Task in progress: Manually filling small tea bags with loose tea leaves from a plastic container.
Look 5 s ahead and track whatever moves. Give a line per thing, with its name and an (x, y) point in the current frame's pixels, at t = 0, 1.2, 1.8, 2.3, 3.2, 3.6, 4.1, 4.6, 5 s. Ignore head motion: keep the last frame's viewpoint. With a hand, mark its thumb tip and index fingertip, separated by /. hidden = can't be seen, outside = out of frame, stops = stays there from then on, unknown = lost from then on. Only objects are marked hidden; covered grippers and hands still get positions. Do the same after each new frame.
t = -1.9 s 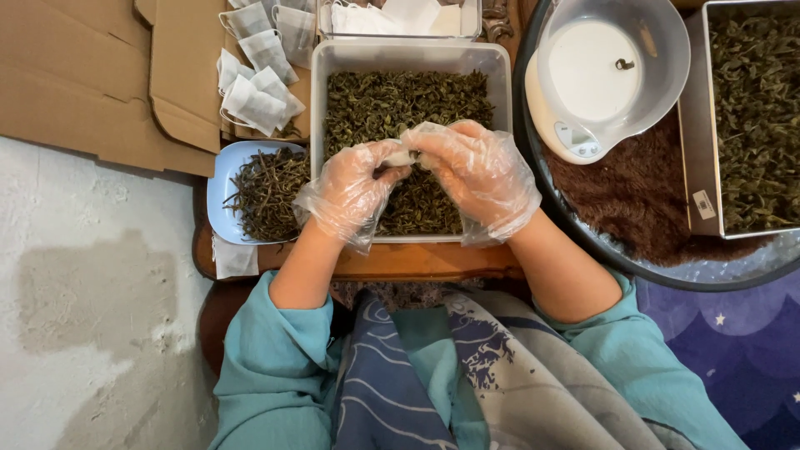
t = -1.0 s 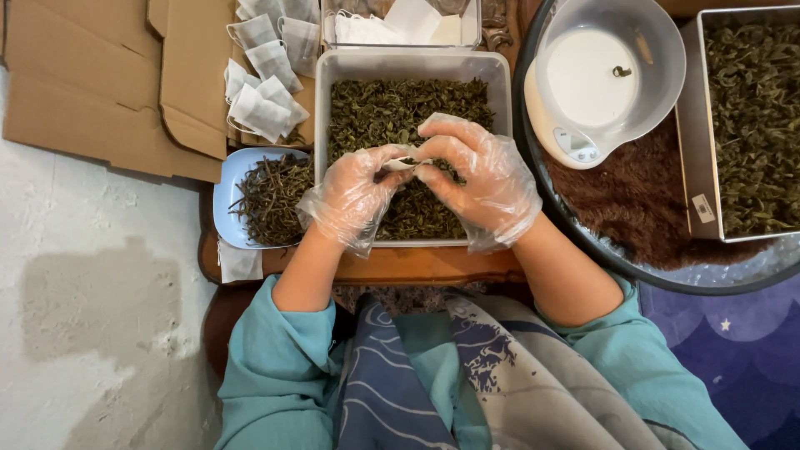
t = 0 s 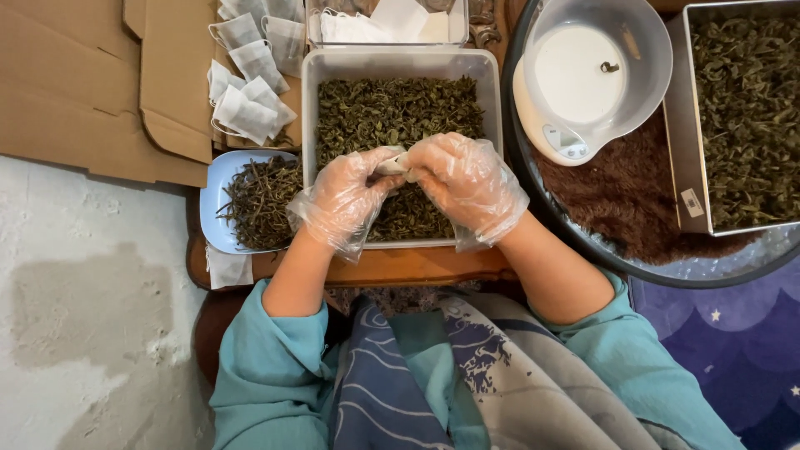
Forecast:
small white tea bag: (391, 165) (383, 147) (391, 156) (390, 163) (393, 155) stops
left hand: (408, 177)/(409, 153) (386, 156)/(383, 143) (388, 165)/(391, 151) (400, 171)/(402, 151) (403, 157)/(396, 138) (396, 155)/(397, 151) (398, 152)/(395, 144) (396, 149)/(395, 146) (393, 151)/(390, 149)
right hand: (412, 166)/(406, 165) (432, 184)/(431, 181) (421, 175)/(421, 173) (408, 164)/(407, 158) (410, 160)/(406, 151) (412, 160)/(405, 157) (410, 162)/(403, 145) (410, 164)/(405, 149) (412, 159)/(408, 158)

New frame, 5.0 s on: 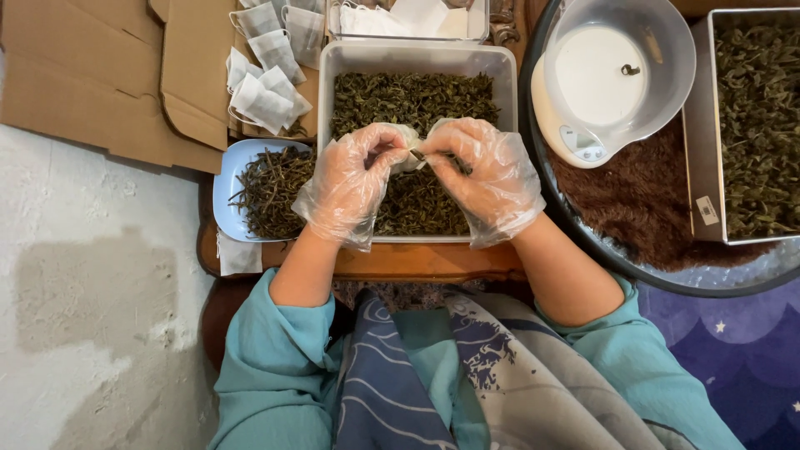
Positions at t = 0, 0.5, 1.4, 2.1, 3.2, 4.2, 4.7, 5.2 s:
left hand: (409, 146)/(406, 143) (409, 150)/(406, 152) (427, 177)/(424, 139) (419, 156)/(413, 153) (426, 179)/(418, 133) (438, 164)/(434, 141) (445, 166)/(439, 148) (438, 164)/(430, 147)

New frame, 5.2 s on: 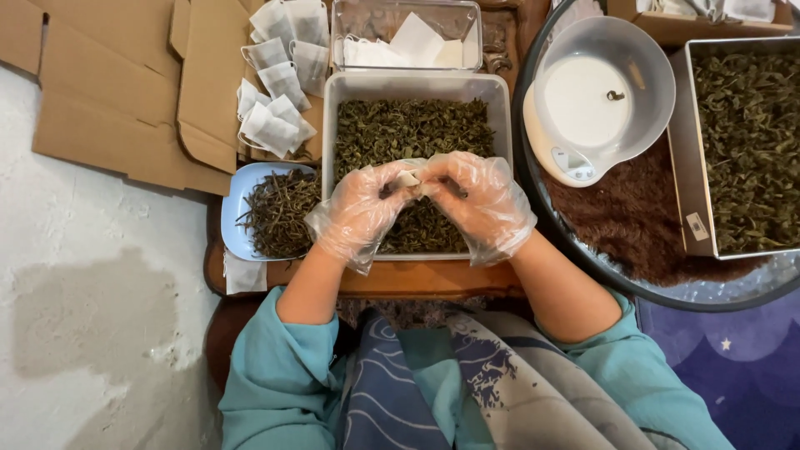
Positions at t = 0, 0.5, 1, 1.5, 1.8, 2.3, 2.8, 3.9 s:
small white tea bag: (408, 180) (397, 164) (396, 160) (394, 160) (396, 161) (400, 165) (410, 178) (398, 166)
left hand: (436, 185)/(428, 168) (411, 166)/(402, 147) (404, 168)/(394, 150) (403, 166)/(394, 149) (408, 166)/(399, 149) (409, 175)/(402, 156) (421, 185)/(427, 162) (408, 172)/(406, 151)
right hand: (421, 186)/(420, 178) (431, 233)/(422, 184) (448, 181)/(441, 168) (442, 176)/(443, 181) (421, 214)/(428, 197) (427, 205)/(429, 201) (434, 171)/(435, 164) (421, 214)/(423, 191)

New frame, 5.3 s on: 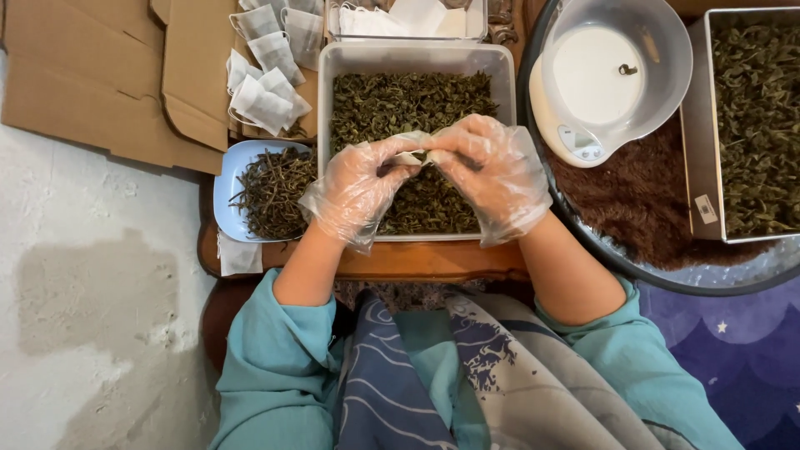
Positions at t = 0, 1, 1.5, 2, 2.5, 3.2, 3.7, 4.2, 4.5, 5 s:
left hand: (427, 167)/(433, 142) (428, 162)/(425, 139) (434, 164)/(430, 147) (433, 160)/(430, 146) (428, 153)/(429, 137) (428, 166)/(423, 151) (427, 159)/(426, 148) (432, 161)/(431, 137) (421, 161)/(417, 138) (425, 166)/(422, 145)
right hand: (436, 151)/(428, 149) (421, 162)/(426, 153) (424, 157)/(429, 157) (421, 159)/(424, 160) (425, 157)/(427, 151) (433, 150)/(435, 147) (429, 153)/(432, 151) (418, 162)/(421, 152) stops

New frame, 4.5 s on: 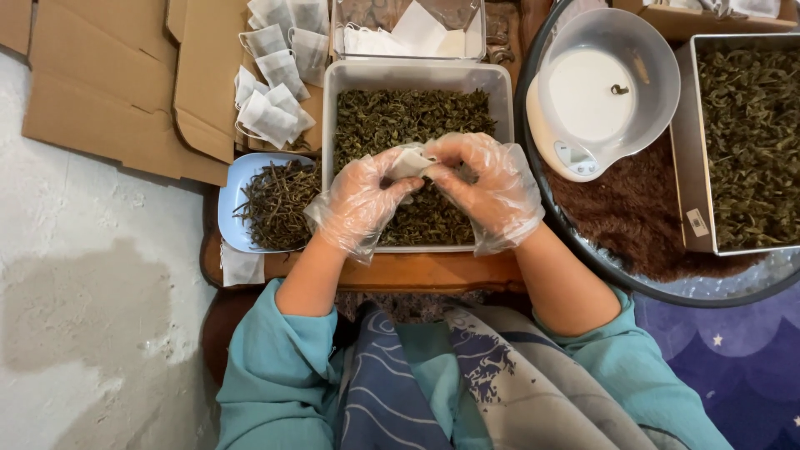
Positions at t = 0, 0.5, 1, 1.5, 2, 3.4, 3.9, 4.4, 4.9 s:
small white tea bag: (411, 162) (412, 168) (412, 170) (391, 148) (394, 151) stops
left hand: (422, 175)/(419, 153) (427, 179)/(423, 159) (431, 180)/(429, 152) (406, 151)/(396, 129) (408, 152)/(398, 128) (411, 153)/(401, 132) stops
right hand: (421, 171)/(425, 152) (423, 173)/(424, 165) (431, 168)/(428, 165) (420, 229)/(400, 214) (421, 191)/(431, 196) (420, 208)/(422, 184) (424, 212)/(422, 199) (446, 158)/(445, 151) (432, 186)/(437, 174)

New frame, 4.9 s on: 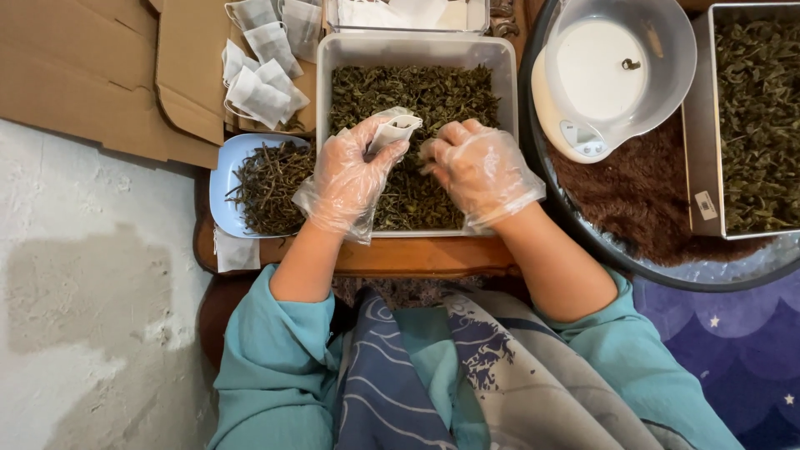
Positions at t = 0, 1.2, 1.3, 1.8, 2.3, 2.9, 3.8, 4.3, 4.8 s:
small white tea bag: (395, 131) (408, 146) (409, 146) (410, 148) (404, 151) (416, 148) (415, 154) (419, 155) (416, 144)
left hand: (413, 135)/(401, 109) (431, 160)/(424, 138) (429, 160)/(426, 141) (432, 163)/(427, 138) (428, 161)/(426, 139) (414, 141)/(411, 133) (413, 142)/(413, 137) (419, 143)/(418, 134) (437, 157)/(426, 120)
right hand: (432, 168)/(437, 155) (426, 144)/(433, 135) (425, 146)/(434, 141) (429, 143)/(438, 141) (415, 162)/(423, 149) (432, 151)/(428, 144) (425, 153)/(425, 144) (427, 140)/(425, 137) (429, 143)/(426, 129)

